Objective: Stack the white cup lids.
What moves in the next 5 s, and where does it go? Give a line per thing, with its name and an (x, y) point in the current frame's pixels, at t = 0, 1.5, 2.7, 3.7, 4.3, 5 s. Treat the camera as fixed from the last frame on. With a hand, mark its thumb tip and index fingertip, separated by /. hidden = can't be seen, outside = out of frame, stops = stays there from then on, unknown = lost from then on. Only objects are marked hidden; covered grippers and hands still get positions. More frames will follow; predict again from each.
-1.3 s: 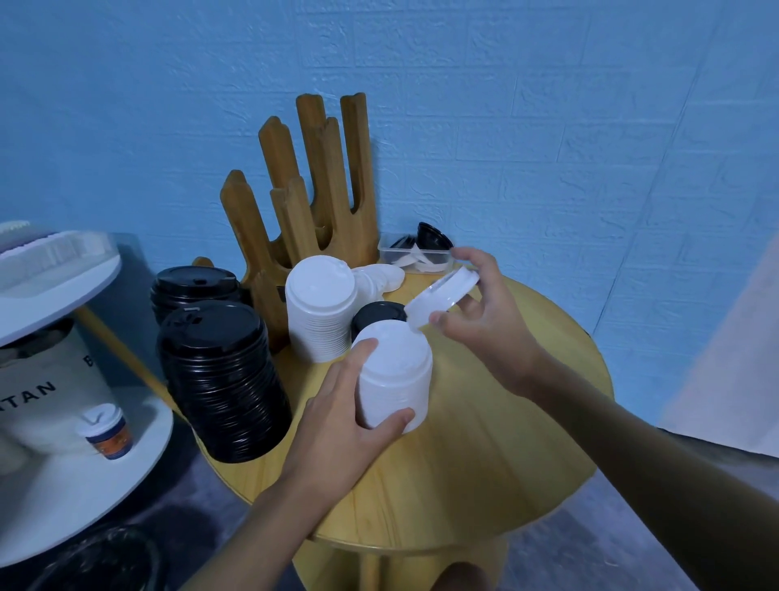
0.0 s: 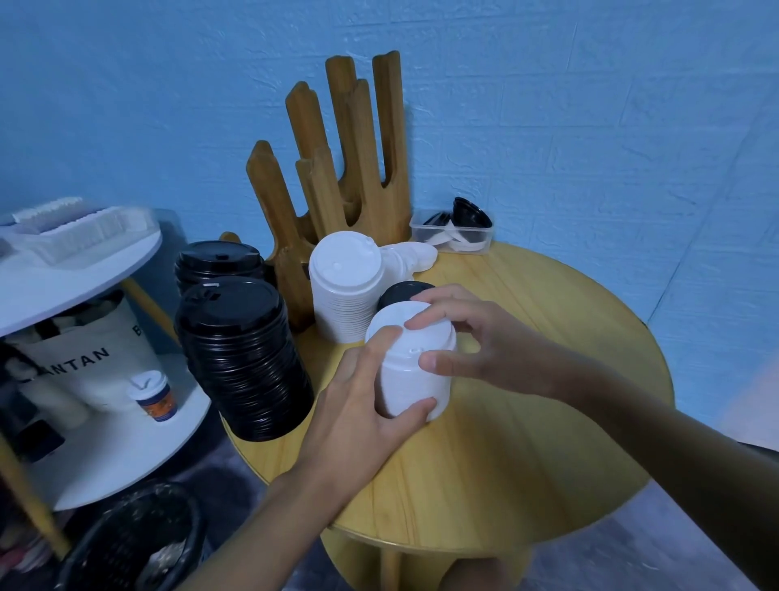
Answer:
stack of white cup lids: (411, 366) (406, 356) (412, 372) (421, 371) (423, 372) (423, 381)
white cup lid: hidden (493, 308) (412, 334) (424, 333) (428, 334) hidden
white cup lid: hidden hidden (497, 307) (538, 360) (542, 360) (449, 309)
left hand: (432, 403)/(401, 328) (424, 400)/(394, 326) (432, 410)/(390, 315) (435, 419)/(393, 326) (438, 421)/(397, 328) (438, 416)/(395, 317)
right hand: (413, 362)/(402, 332) (483, 304)/(483, 278) (488, 334)/(494, 293) (488, 354)/(515, 302) (513, 385)/(536, 315) (429, 346)/(472, 288)

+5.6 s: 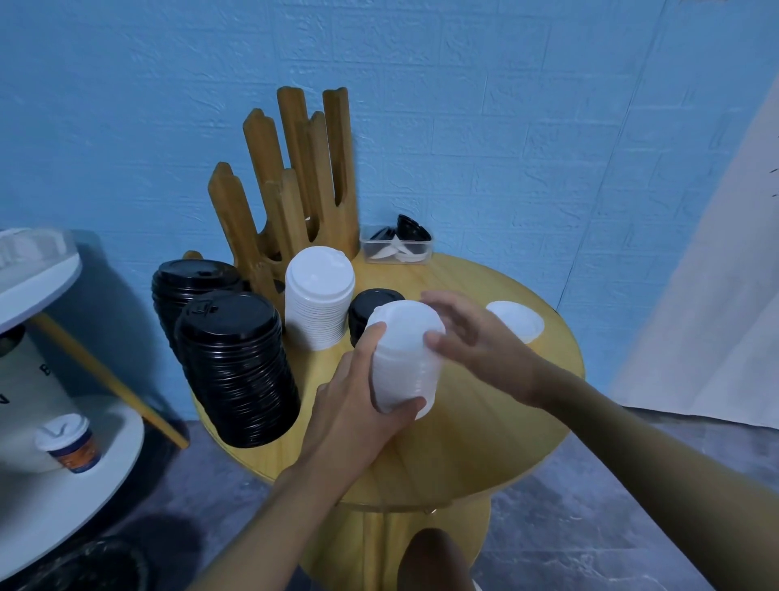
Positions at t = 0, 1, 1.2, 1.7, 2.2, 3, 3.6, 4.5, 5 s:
stack of white cup lids: (405, 362) (407, 358) (408, 359) (409, 358) (409, 361) (417, 353) (438, 345) stops
white cup lid: hidden (475, 357) (466, 298) (410, 317) (411, 321) (418, 321) (445, 313) hidden hidden
white cup lid: (515, 320) (515, 320) (515, 320) (515, 320) (515, 320) (506, 320) (507, 291) (435, 315) (438, 311)
white cup lid: hidden hidden hidden hidden hidden hidden (516, 321) (516, 321) (497, 320)
left hand: (421, 401)/(381, 322) (423, 400)/(380, 319) (424, 398)/(377, 311) (426, 398)/(366, 307) (426, 399)/(367, 309) (433, 386)/(395, 319) (462, 364)/(421, 311) (459, 361)/(404, 294) (461, 364)/(422, 308)
right hand: (418, 334)/(414, 299) (461, 367)/(477, 350) (463, 315)/(472, 292) (412, 344)/(393, 330) (408, 341)/(393, 323) (481, 313)/(493, 287) (488, 305)/(506, 271) (430, 358)/(418, 306) (478, 333)/(497, 297)

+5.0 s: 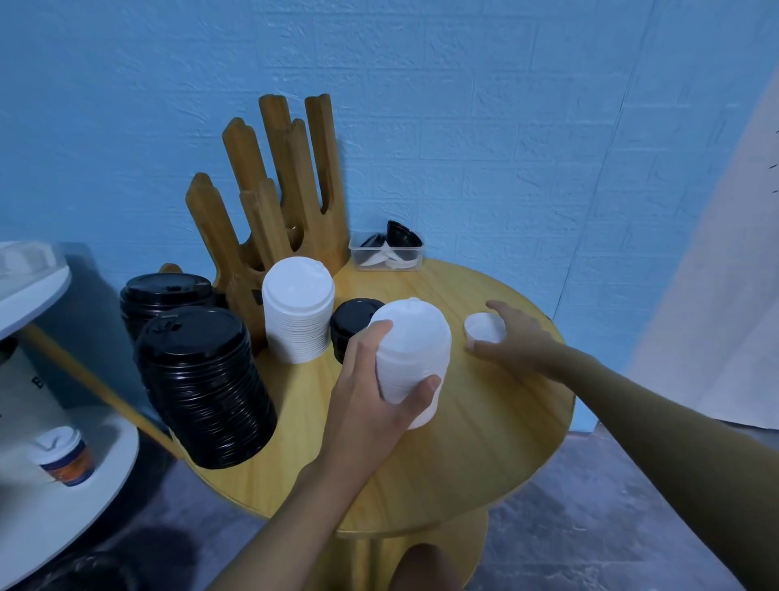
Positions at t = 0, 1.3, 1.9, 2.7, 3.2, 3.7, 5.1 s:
stack of white cup lids: (410, 359) (428, 350) (482, 283) (486, 275) stops
white cup lid: (486, 329) (428, 314) (487, 252) stops
short stack of black lids: (354, 323) (354, 323) (354, 323) (354, 323) (354, 323) (363, 323) (363, 412)
clear plastic container: (387, 252) (387, 252) (387, 252) (387, 252) (382, 252) (394, 267) (403, 338)
black cup lid: (403, 235) (403, 235) (403, 235) (403, 235) (403, 235) (401, 245) (412, 323)
black cup lid: (372, 242) (372, 242) (372, 242) (372, 242) (372, 242) (376, 253) (379, 324)
left hand: (437, 379)/(395, 322) (444, 386)/(388, 310) (456, 405)/(445, 366) (432, 393)/(410, 358) (418, 395)/(391, 362) (400, 380)/(370, 318) (390, 418)/(359, 366)
right hand: (464, 343)/(486, 304) (418, 366)/(428, 313) (465, 282)/(486, 248) (395, 283)/(402, 260) (403, 267)/(414, 237) (410, 263)/(397, 254) (383, 340)/(411, 277)

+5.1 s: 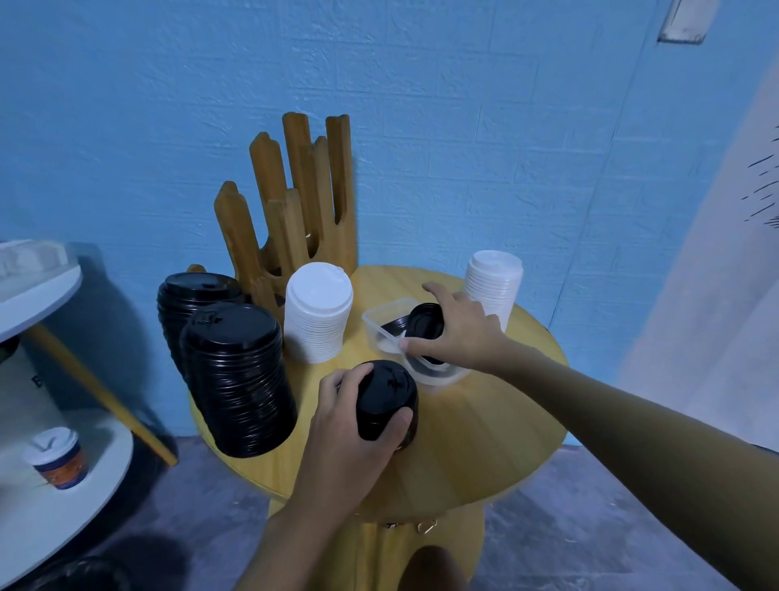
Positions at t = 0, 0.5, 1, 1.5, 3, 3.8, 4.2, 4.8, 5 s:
black cup lid: (425, 327) (434, 324) (382, 384) (385, 386) hidden hidden hidden hidden hidden
black cup lid: hidden hidden (426, 339) (426, 339) (389, 384) (380, 376) (381, 376) (380, 375) hidden
black cup lid: (396, 328) (396, 328) (396, 328) (396, 328) (396, 328) (415, 325) (412, 327) (411, 308) (383, 354)
left hand: (410, 411)/(379, 363) (412, 416)/(355, 352) (411, 428)/(350, 352) (410, 429)/(381, 375) (413, 424)/(378, 366) (401, 411)/(363, 360) (401, 411)/(362, 360) (403, 410)/(362, 356) (405, 410)/(342, 348)
right hand: (399, 341)/(424, 284) (415, 334)/(447, 292) (383, 419)/(373, 377) (417, 337)/(429, 312) (388, 410)/(367, 380) (396, 328)/(419, 324) (407, 336)/(432, 319) (404, 317)/(418, 297) (381, 369)/(380, 340)

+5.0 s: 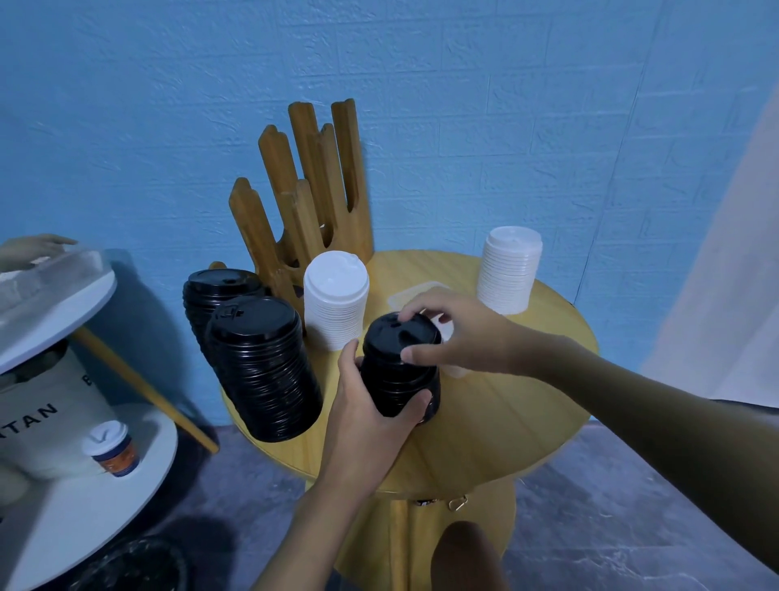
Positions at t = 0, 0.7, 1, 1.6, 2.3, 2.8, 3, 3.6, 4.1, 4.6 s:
short stack of black lids: (402, 385) (404, 381) (404, 382) (406, 374) (428, 308) (441, 295) stops
clear plastic container: (441, 324) (441, 324) (441, 324) (444, 326) (526, 349) (517, 350) stops
black cup lid: (402, 338) (403, 357) (402, 357) (403, 355) (428, 292) (441, 278) stops
white cup lid: (458, 325) (458, 325) (458, 325) (458, 325) (620, 330) (602, 329) (578, 332) (481, 371) (438, 394) (440, 392)
white cup lid: hidden hidden hidden hidden (496, 346) (496, 346) (496, 346) (498, 344) (499, 343) (507, 326)
left hand: (427, 392)/(361, 334) (428, 396)/(390, 345) (428, 397)/(389, 344) (427, 394)/(391, 346) (448, 318)/(415, 293) (462, 329)/(457, 306) (485, 356)/(472, 324) (459, 406)/(427, 335) (425, 413)/(418, 394) (426, 413)/(418, 389)
right hand: (401, 353)/(398, 325) (392, 382)/(399, 360) (402, 384)/(403, 359) (470, 363)/(474, 342) (562, 384)/(558, 378) (523, 353)/(521, 313) (516, 365)/(503, 315) (435, 384)/(431, 346) (489, 341)/(494, 327) (497, 339)/(497, 311)

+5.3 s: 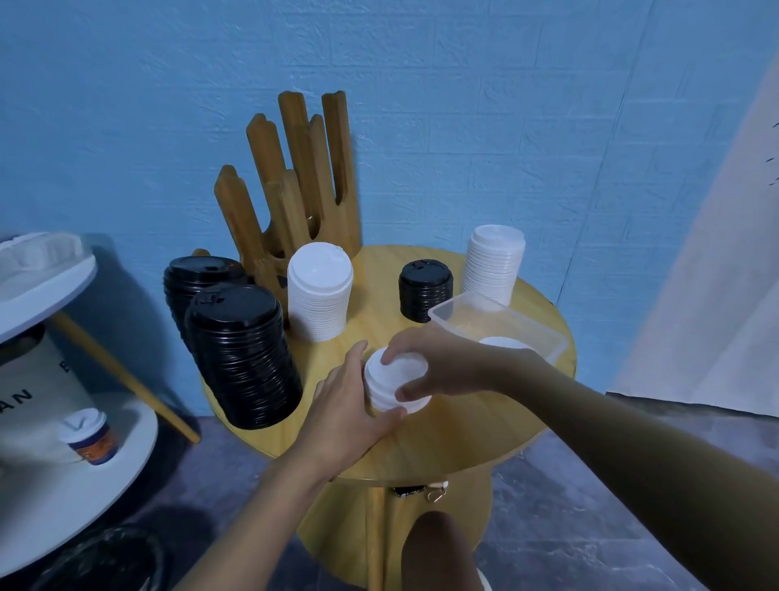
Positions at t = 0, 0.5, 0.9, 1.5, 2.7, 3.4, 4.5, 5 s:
white cup lid: (397, 392) (398, 393) (402, 393) (402, 391) (399, 397) (400, 393) (495, 233) (500, 232)
white cup lid: (397, 373) (398, 379) (402, 379) (402, 379) (399, 387) (400, 384) (495, 229) (500, 228)
white cup lid: (505, 350) (505, 350) (507, 359) (508, 339) (398, 374) (400, 374) (496, 223) (501, 222)
left hand: (402, 406)/(364, 334) (404, 401)/(385, 354) (407, 401)/(388, 353) (408, 401)/(388, 352) (407, 407)/(384, 347) (386, 401)/(388, 351) (463, 343)/(438, 300) (439, 319)/(427, 301)
right hand: (392, 390)/(380, 356) (440, 341)/(435, 319) (486, 342)/(481, 322) (503, 315)/(499, 315) (423, 401)/(396, 360) (394, 417)/(397, 366) (482, 246)/(501, 225) (510, 280)/(529, 244)

